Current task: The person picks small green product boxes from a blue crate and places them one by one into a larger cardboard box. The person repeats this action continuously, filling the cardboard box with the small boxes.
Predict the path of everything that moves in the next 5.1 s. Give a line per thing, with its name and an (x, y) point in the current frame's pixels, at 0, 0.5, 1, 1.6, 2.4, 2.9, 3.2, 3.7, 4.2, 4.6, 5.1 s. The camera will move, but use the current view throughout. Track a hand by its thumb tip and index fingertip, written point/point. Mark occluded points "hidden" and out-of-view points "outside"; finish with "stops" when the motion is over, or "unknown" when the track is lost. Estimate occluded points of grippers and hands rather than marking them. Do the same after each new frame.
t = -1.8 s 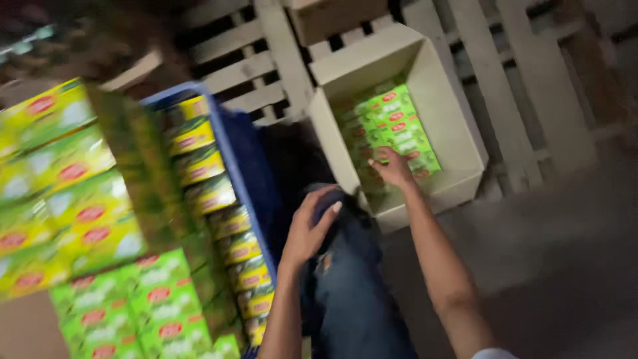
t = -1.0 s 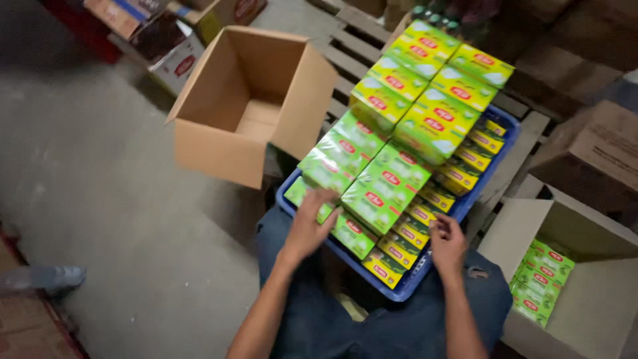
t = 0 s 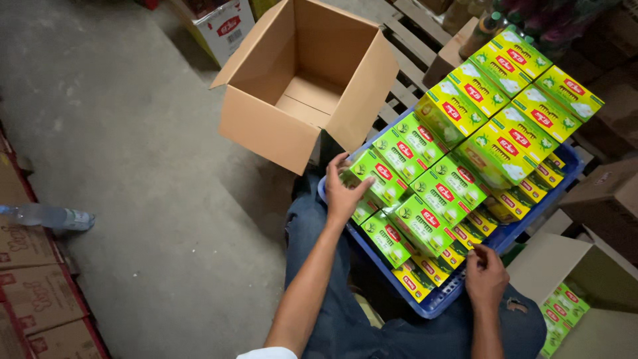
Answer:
small green tea box: (377, 177) (359, 168) (491, 258) (608, 348) (579, 315) (582, 303) (587, 301) (578, 300) (566, 301) (593, 302) (593, 302)
left hand: (371, 179)/(347, 155) (347, 168)/(332, 154) (482, 264)/(468, 231) outside/(620, 345) (535, 318)/(550, 310) (538, 325)/(538, 311) (538, 322)/(545, 314) (534, 319)/(540, 310) (528, 316)/(535, 307) (551, 316)/(557, 308) (552, 324)/(573, 306)
right hand: (474, 253)/(474, 246) (477, 252)/(479, 245) (476, 291)/(524, 266) outside (563, 326)/(575, 301) (568, 309)/(571, 290) (567, 311)/(579, 294) (558, 297)/(558, 299) (553, 298)/(548, 303) (554, 310)/(557, 311) (562, 291)/(570, 285)

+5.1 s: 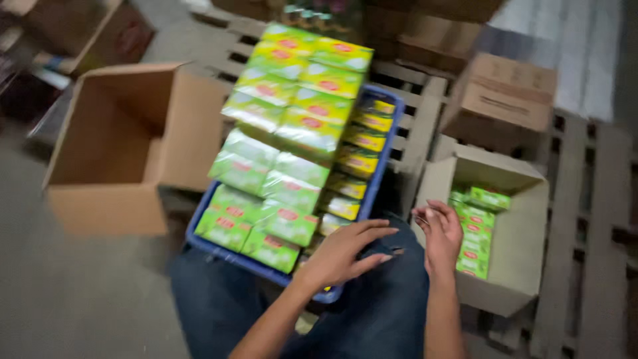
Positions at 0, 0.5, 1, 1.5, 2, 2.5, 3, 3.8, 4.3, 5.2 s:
small green tea box: (287, 222) (287, 222) (284, 228) (289, 228) (300, 234) (403, 225) (474, 229) (485, 219) (487, 216) (487, 212)
left hand: (386, 257)/(396, 231) (245, 250)/(244, 227) (279, 250)/(275, 218) (283, 247)/(278, 222) (292, 251)/(286, 211) (385, 239)/(404, 206) (451, 237)/(491, 214) (434, 242)/(459, 220) (440, 245)/(459, 219) (449, 238)/(458, 221)
right hand: (429, 212)/(433, 203) (410, 222)/(405, 218) (372, 231)/(363, 225) (372, 231)/(363, 225) (385, 228)/(379, 220) (398, 247)/(417, 209) (456, 245)/(474, 224) (474, 226)/(482, 210) (482, 229)/(483, 204) (455, 243)/(456, 218)

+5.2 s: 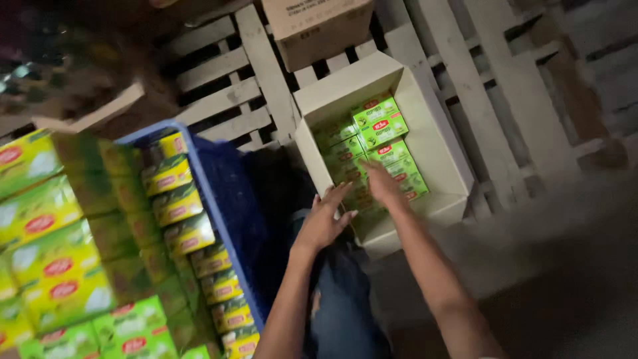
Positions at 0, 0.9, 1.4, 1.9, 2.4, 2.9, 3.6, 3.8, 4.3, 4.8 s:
small green tea box: (139, 348) (139, 348) (139, 348) outside (197, 341) (269, 292) (379, 194) (398, 165) (397, 155) (398, 151)
left hand: (356, 215)/(353, 186) outside outside outside (209, 356)/(166, 331) (276, 302)/(240, 262) (360, 221)/(362, 165) (362, 225)/(362, 173) (365, 226)/(366, 195) (372, 225)/(370, 199)
right hand: (377, 185)/(361, 160) (259, 275)/(256, 262) (270, 267)/(269, 252) (268, 279)/(268, 265) (281, 273)/(274, 262) (330, 281)/(322, 248) (382, 215)/(372, 177) (404, 187)/(389, 154) (397, 154)/(384, 137) (407, 162)/(383, 138)

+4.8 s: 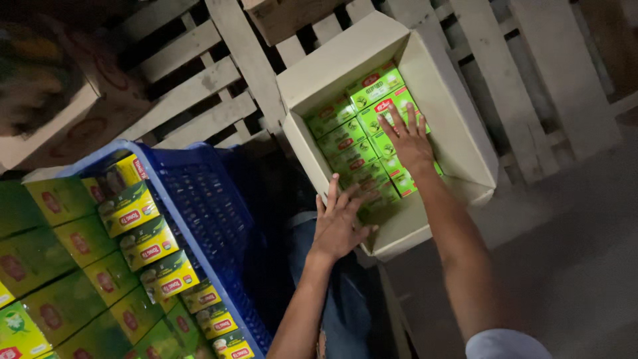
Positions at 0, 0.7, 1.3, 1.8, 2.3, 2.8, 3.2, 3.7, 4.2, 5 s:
small green tea box: outside outside outside outside outside outside outside outside outside (407, 158)
left hand: (374, 231)/(369, 198) (372, 224)/(366, 196) outside outside outside outside outside outside outside (367, 221)/(358, 180)
right hand: (409, 142)/(379, 118) (393, 152)/(381, 118) (321, 279)/(300, 278) (305, 308)/(282, 299) (313, 302)/(290, 292) (298, 306)/(282, 294) (304, 301)/(290, 292) (292, 320)/(283, 312) outside/(296, 345) (412, 185)/(391, 150)

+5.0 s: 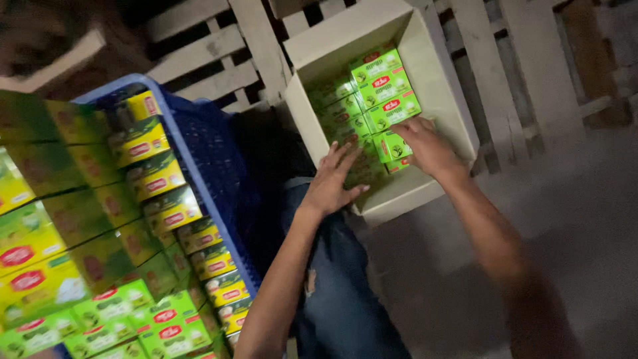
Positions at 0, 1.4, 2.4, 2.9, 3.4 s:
left hand: (365, 190)/(360, 152) (361, 206)/(364, 170) (362, 209)/(365, 178) (362, 210)/(367, 179) (355, 209)/(362, 180)
right hand: (406, 166)/(390, 131) (409, 149)/(376, 128) (410, 151)/(374, 138) (396, 140)/(367, 132) (387, 143)/(366, 132)

